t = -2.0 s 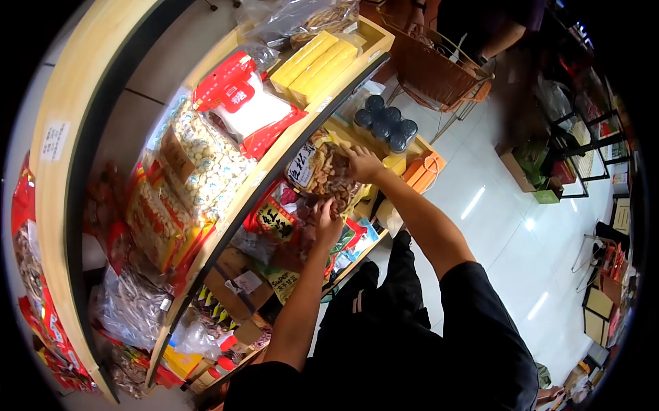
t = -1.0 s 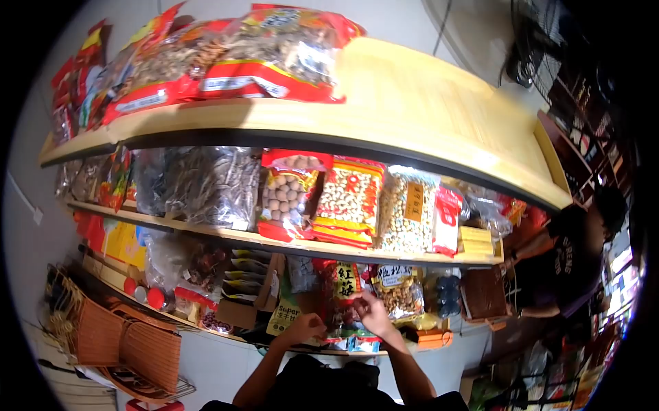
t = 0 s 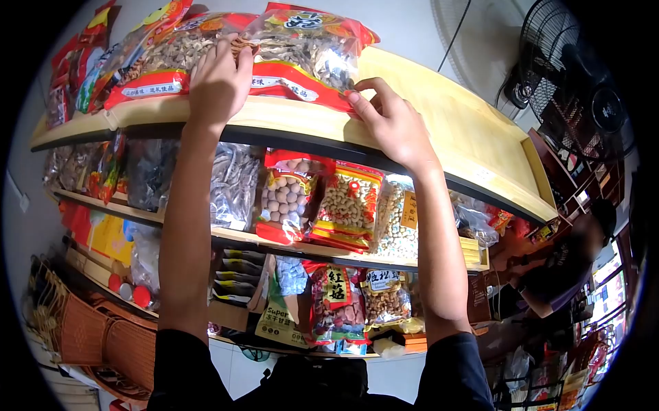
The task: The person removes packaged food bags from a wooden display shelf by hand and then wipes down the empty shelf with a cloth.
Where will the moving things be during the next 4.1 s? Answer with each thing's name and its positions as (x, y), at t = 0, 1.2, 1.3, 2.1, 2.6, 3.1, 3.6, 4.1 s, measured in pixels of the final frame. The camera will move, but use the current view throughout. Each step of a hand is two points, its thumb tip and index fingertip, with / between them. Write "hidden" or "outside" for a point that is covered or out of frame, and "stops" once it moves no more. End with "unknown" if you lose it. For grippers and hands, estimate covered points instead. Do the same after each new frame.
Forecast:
red and clear bag of dried mushrooms: (304, 57) (303, 55) (304, 55) (301, 49) (300, 59) (300, 53) (299, 53) (320, 55)
left hand: (245, 48)/(234, 37) (246, 59)/(239, 42) (246, 60)/(239, 42) (250, 61)/(242, 40) (247, 65)/(241, 46) (249, 67)/(241, 53) (251, 66)/(244, 50) (273, 58)/(267, 30)
right hand: (353, 97)/(362, 95) (362, 102)/(364, 102) (362, 102)/(365, 102) (338, 83)/(368, 66) (343, 93)/(364, 68) (343, 95)/(366, 69) (343, 94)/(368, 69) (352, 62)/(364, 66)

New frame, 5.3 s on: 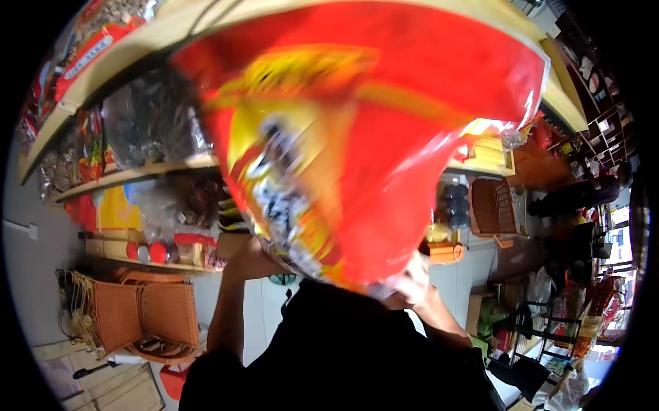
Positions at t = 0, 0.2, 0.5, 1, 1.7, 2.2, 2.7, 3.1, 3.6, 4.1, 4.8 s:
red and clear bag of dried mushrooms: (345, 170) (279, 254) (266, 245) (297, 247) (337, 238) (315, 202) (305, 210) stops
left hand: (295, 264)/(294, 230) (304, 295)/(294, 265) (303, 303)/(296, 281) (305, 308)/(299, 287) (317, 296)/(314, 276) (294, 227)/(282, 208) (298, 238)/(289, 217) (316, 237)/(304, 212) (351, 232)/(353, 218) outside unknown
right hand: (369, 283)/(376, 272) (352, 297)/(335, 286) (330, 290)/(315, 266) (338, 285)/(337, 258) (364, 277)/(372, 255) (335, 209)/(340, 192) (333, 237)/(332, 223) (337, 273)/(335, 258) (348, 273)/(346, 267) (346, 273)/(342, 267) (361, 306)/(356, 301)

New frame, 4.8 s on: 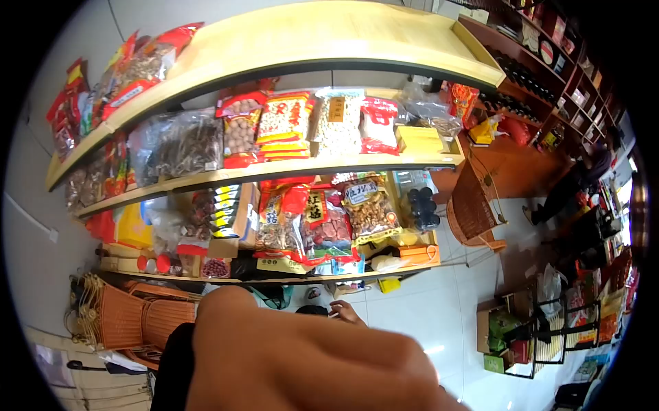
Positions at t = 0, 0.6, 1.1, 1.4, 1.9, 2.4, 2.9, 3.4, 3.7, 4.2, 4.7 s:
red and clear bag of dried mushrooms: (146, 66) (146, 66) (146, 66) (146, 66) (149, 66) (177, 49) (190, 45) (185, 47) (195, 92) (219, 204) (249, 236)
left hand: outside (268, 188)/(275, 184) (132, 136)/(128, 123) (109, 120)/(101, 110) (113, 110)/(104, 101) (129, 91)/(128, 77) (147, 78)/(149, 73) (130, 93)/(132, 80) (126, 159)/(144, 124) (175, 244)/(194, 226) (220, 264)/(230, 245)
right hand: (332, 306)/(328, 303) (342, 298)/(338, 294) (265, 183)/(260, 178) (161, 92)/(162, 83) (143, 87)/(165, 51) (175, 53)/(188, 52) (192, 58)/(202, 51) (198, 55)/(201, 36) (222, 138)/(229, 87) (220, 280)/(243, 234) (262, 276)/(287, 268)

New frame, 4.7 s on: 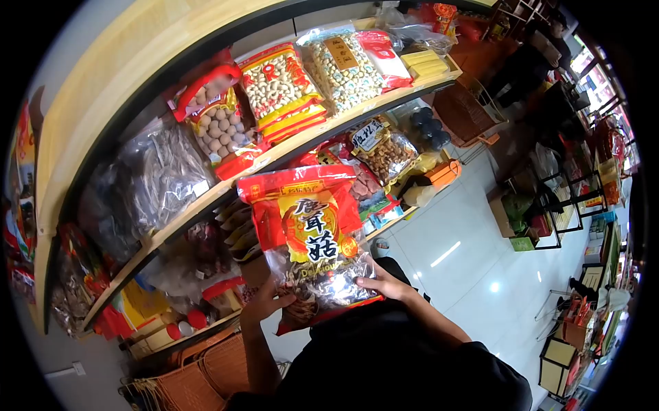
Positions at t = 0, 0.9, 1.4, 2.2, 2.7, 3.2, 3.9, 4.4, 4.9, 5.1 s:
red and clear bag of dried mushrooms: (314, 247) (382, 164) (375, 153) (370, 161) (368, 156) stops
yellow-green cloth: (426, 161) (426, 161) (426, 161) (426, 161) (426, 161) (426, 161) (432, 139) (446, 35) outside (195, 0)
left hand: (296, 297)/(286, 266) (360, 193)/(363, 194) (358, 192)/(347, 189) (380, 250)/(378, 248) (365, 280)/(363, 278) (368, 250)/(364, 247) (359, 216)/(350, 212) (130, 86)/(137, 78) (55, 140)/(55, 134) (55, 136)/(54, 133)
right hand: (356, 280)/(361, 253) (412, 172)/(401, 156) (403, 149)/(402, 136) (405, 174)/(399, 173) (392, 172)/(391, 174) (395, 173)/(400, 173) (436, 123)/(433, 125) (466, 40)/(471, 31) outside (175, 9)/(169, 6)

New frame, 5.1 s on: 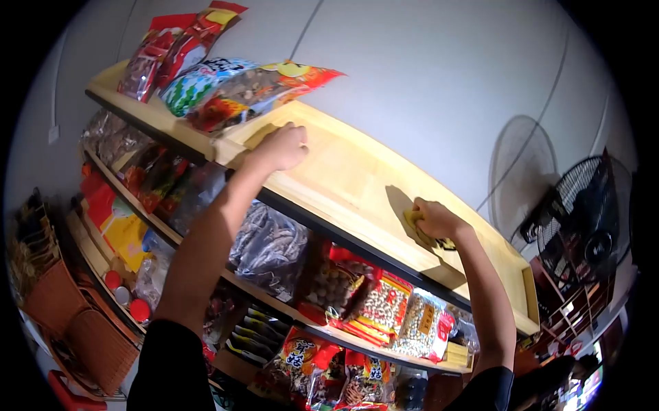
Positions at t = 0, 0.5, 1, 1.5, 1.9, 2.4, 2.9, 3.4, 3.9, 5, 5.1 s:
yellow-green cloth: (424, 225) (293, 110) (401, 172) (489, 258) (495, 276) (486, 260) (378, 194) (459, 247) (464, 252) (496, 284) (496, 284)
left hand: (302, 147)/(301, 140) (295, 129)/(286, 117) (299, 139)/(292, 137) (298, 150)/(294, 145) (300, 150)/(297, 148) (301, 152)/(297, 149) (293, 154)/(289, 150) (295, 155)/(289, 153) (294, 149)/(291, 152) (474, 272)/(458, 269) (483, 276)/(468, 273)
right hand: (418, 222)/(416, 209) (270, 140)/(268, 131) (388, 187)/(394, 169) (479, 258)/(484, 251) (488, 277)/(489, 270) (481, 264)/(480, 259) (363, 204)/(367, 205) (454, 251)/(451, 254) (475, 258)/(471, 253) (520, 301)/(517, 298) (520, 301)/(517, 299)

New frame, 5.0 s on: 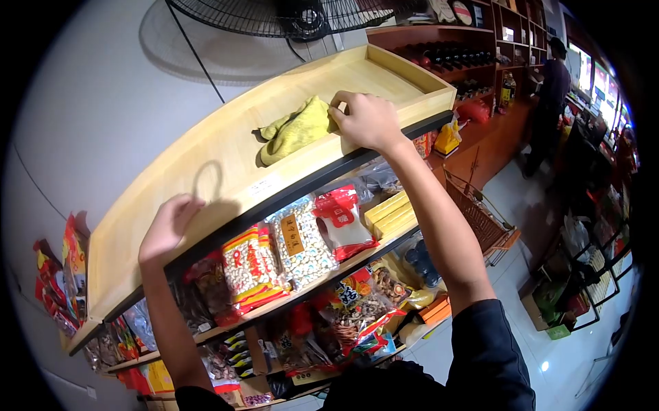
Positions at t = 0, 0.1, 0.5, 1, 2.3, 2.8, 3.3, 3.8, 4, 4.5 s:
left hand: (196, 202)/(196, 212) (208, 190)/(205, 202) (193, 200)/(198, 204) (178, 218)/(187, 216) (192, 244)/(187, 206) (195, 243)/(191, 215) (193, 242)/(189, 209) stops
right hand: (336, 112)/(340, 109) (339, 111)/(341, 110) (331, 109)/(336, 108) (309, 111)/(315, 113) (335, 100)/(340, 97) (351, 105)/(349, 95) (310, 109)/(320, 115) (312, 112)/(316, 108) (310, 112)/(316, 111) (306, 112)/(314, 113)

